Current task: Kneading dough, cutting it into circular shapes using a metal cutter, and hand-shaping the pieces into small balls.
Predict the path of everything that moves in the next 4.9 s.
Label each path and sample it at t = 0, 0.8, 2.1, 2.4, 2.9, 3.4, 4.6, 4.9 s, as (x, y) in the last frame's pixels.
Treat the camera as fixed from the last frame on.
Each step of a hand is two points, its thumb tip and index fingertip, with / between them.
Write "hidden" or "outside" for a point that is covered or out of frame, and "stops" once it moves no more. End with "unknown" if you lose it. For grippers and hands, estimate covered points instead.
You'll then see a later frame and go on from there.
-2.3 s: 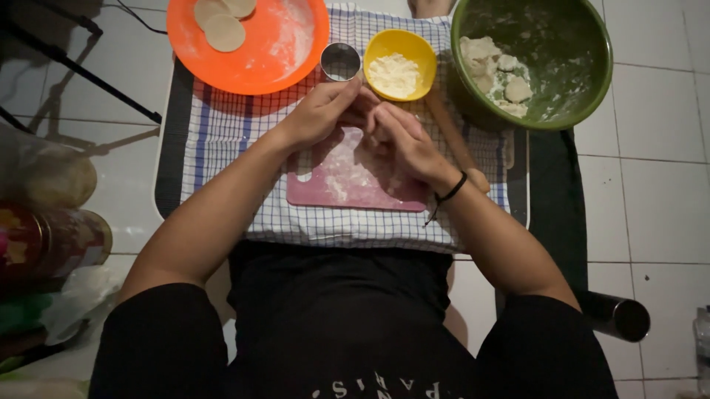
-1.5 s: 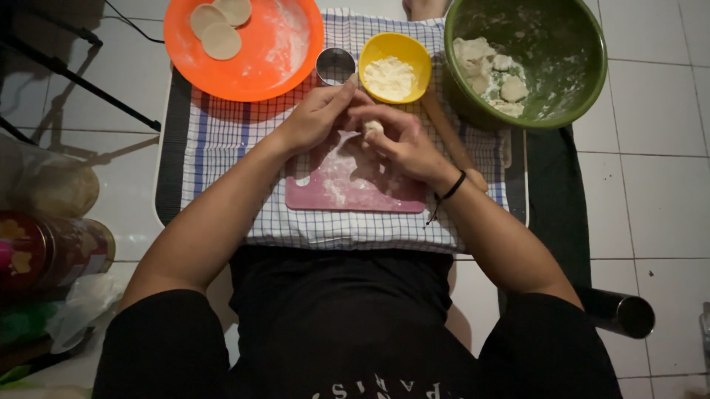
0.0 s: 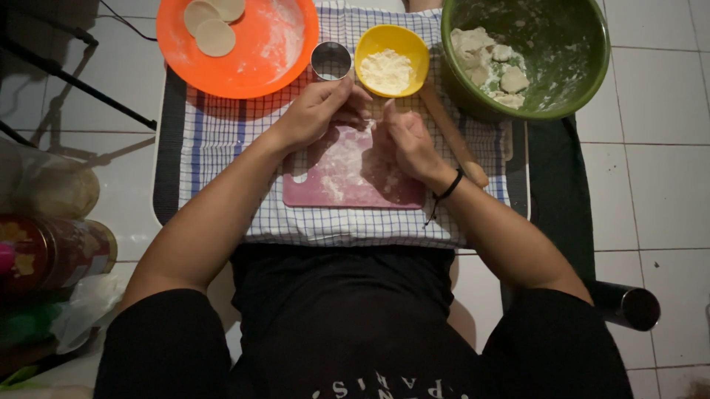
small dough ball: hidden (356, 128) (361, 118) (364, 122) (367, 124) (371, 126) (364, 118) (367, 122)
left hand: (347, 76)/(369, 98) (348, 79)/(372, 107) (366, 130)/(371, 109) (366, 131)/(359, 122) (363, 106)/(373, 94) (335, 70)/(369, 91) (335, 74)/(368, 97) (338, 75)/(367, 100)
right hand: (391, 104)/(394, 158) (354, 148)/(350, 124) (365, 116)/(346, 104) (369, 119)/(351, 118) (371, 108)/(354, 111) (378, 103)/(357, 121) (364, 118)/(352, 123) (363, 125)/(352, 127)

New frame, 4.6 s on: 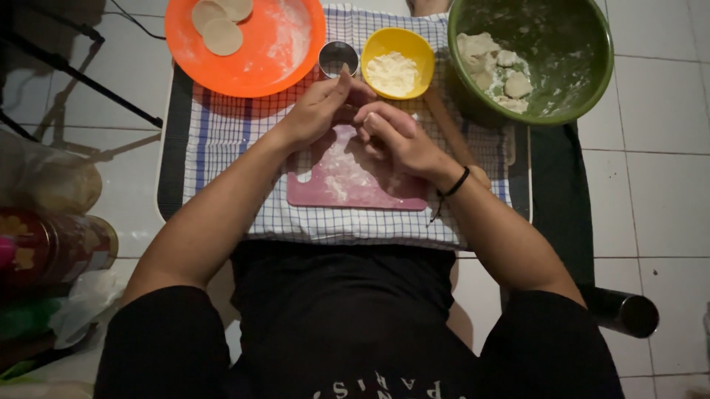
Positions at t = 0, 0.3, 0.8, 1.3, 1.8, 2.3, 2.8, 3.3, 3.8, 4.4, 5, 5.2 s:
small dough ball: (371, 120) (373, 123) hidden hidden hidden hidden (365, 134) (373, 129) (366, 135) (357, 141) hidden hidden
right hand: (370, 120)/(358, 124) (369, 126)/(358, 128) (377, 118)/(383, 145) (369, 136)/(367, 144) (365, 136)/(375, 153) (373, 128)/(380, 155) (365, 132)/(354, 126) (377, 119)/(360, 128) (372, 129)/(376, 155) (352, 158)/(344, 133) (367, 126)/(354, 109) (369, 126)/(360, 133)

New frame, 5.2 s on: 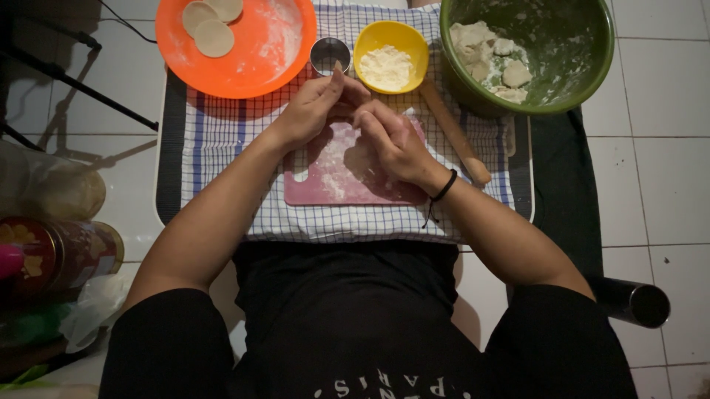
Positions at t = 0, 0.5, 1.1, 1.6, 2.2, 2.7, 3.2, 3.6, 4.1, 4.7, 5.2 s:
right hand: (364, 121)/(355, 128) (358, 131)/(365, 147) (368, 118)/(343, 109) (360, 130)/(356, 126) (356, 130)/(352, 130) (356, 132)/(352, 120) (356, 131)/(349, 131) (355, 129)/(358, 149) (361, 124)/(363, 145) (358, 135)/(349, 123) (360, 125)/(352, 111)

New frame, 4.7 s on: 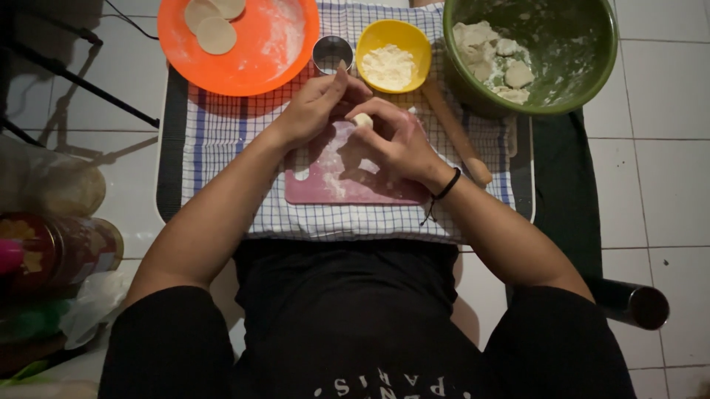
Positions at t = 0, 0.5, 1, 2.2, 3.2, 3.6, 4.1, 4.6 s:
small dough ball: (363, 121) (372, 113) (378, 116) hidden (368, 116) (382, 111) (378, 111) hidden
right hand: (360, 134)/(351, 122) (362, 124)/(355, 110) (363, 120)/(353, 113) (364, 126)/(381, 149) (360, 129)/(354, 110) (370, 115)/(363, 112) (369, 117)/(363, 116) (385, 102)/(388, 151)

